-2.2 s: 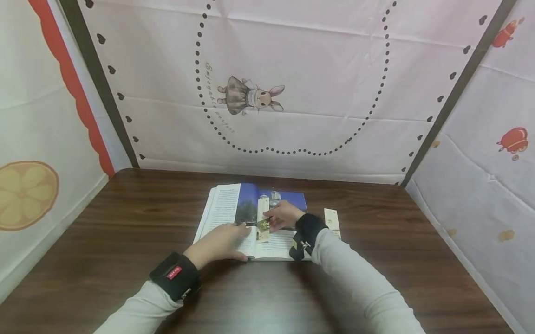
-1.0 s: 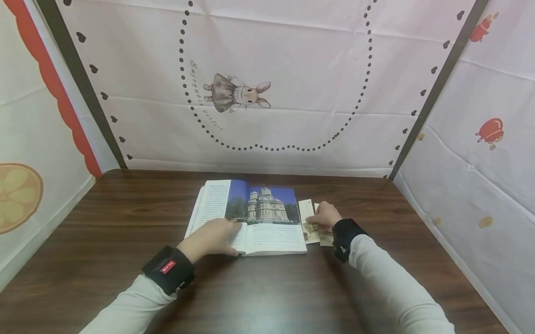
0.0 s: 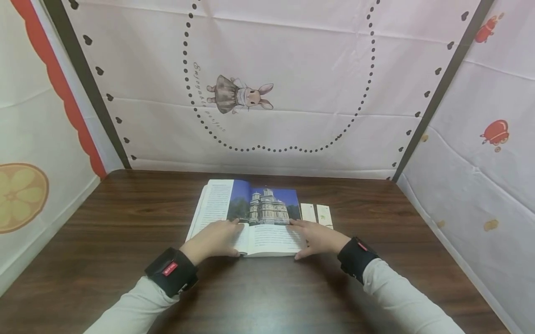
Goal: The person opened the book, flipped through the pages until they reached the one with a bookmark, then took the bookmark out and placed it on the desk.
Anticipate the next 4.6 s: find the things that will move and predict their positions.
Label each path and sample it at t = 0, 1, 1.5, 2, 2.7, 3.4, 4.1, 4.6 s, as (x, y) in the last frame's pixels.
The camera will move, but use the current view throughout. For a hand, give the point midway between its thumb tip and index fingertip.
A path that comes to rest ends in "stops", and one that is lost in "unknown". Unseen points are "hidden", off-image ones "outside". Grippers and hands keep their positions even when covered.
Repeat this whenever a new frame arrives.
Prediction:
left hand: (232, 238) (243, 242) (246, 242) (240, 238) (219, 213) (217, 212) (235, 231) (242, 237)
right hand: (280, 241) (285, 231) (278, 216) (272, 210) (279, 235) (278, 241) (284, 237) (280, 225)

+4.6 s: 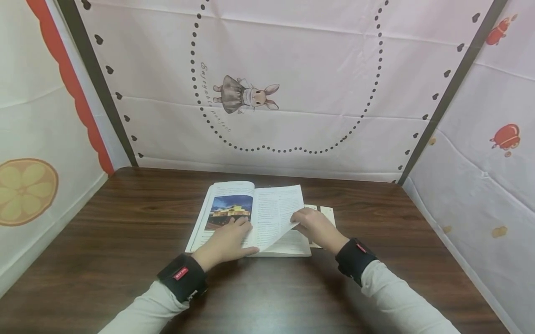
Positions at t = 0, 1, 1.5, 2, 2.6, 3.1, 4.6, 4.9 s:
left hand: (245, 236) (245, 228) (214, 203) (217, 207) (242, 235) (251, 236) (225, 212) (215, 203)
right hand: (283, 225) (277, 202) (278, 235) (280, 238) (285, 236) (287, 230) (278, 233) (278, 240)

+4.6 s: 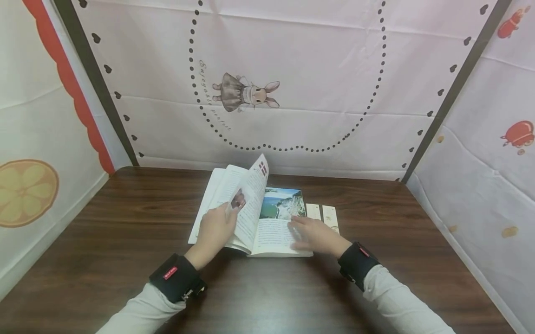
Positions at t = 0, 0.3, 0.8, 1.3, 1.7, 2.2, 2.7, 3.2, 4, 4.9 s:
left hand: (225, 212) (215, 203) (238, 239) (237, 238) (247, 238) (254, 239) (245, 230) (216, 210) (235, 233) (242, 243)
right hand: (279, 233) (279, 240) (279, 241) (285, 237) (286, 227) (278, 216) (278, 201) (278, 237) (280, 241) (283, 237)

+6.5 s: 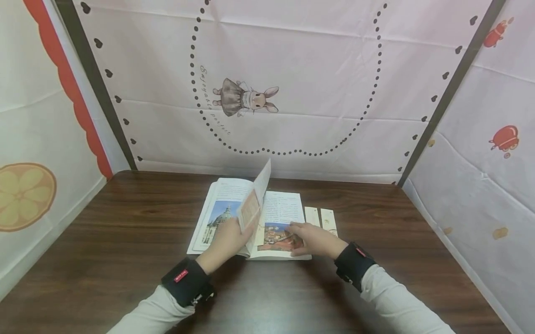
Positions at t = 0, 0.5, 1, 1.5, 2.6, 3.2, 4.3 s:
cream bookmark with light pattern: (260, 227) (260, 227) (260, 227) (260, 227) (272, 222) (321, 229) (319, 222)
left hand: (240, 220) (213, 209) (236, 232) (238, 238) stops
right hand: (276, 241) (277, 244) (277, 244) (266, 226) (268, 222) (314, 227) (278, 244)

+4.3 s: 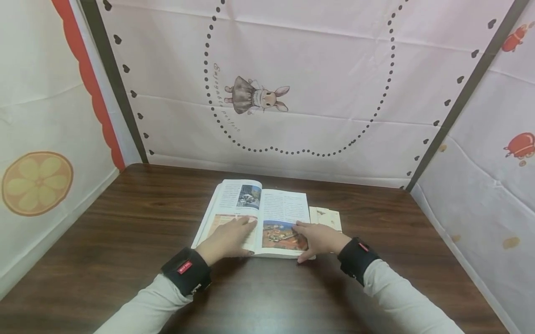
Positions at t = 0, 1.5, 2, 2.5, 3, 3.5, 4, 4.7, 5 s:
left hand: (245, 236) (239, 217) (224, 203) (241, 231) (244, 231) (253, 233) (252, 234) (218, 206) (238, 215)
right hand: (283, 242) (285, 209) (287, 239) (286, 241) (292, 239) (291, 232) (282, 208) (287, 240) (288, 239)

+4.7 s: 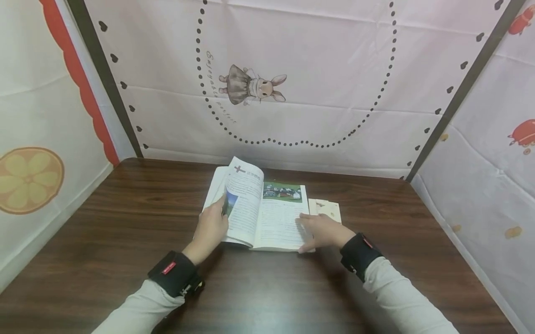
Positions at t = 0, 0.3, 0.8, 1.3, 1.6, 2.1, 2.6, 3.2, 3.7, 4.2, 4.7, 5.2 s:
left hand: (215, 202) (235, 210) (241, 227) (254, 238) (250, 229) (228, 208) unknown
right hand: (286, 234) (287, 234) (293, 229) (285, 210) (280, 201) (283, 226) (287, 233) (291, 230) (286, 213) (279, 204) (281, 206) (282, 234)

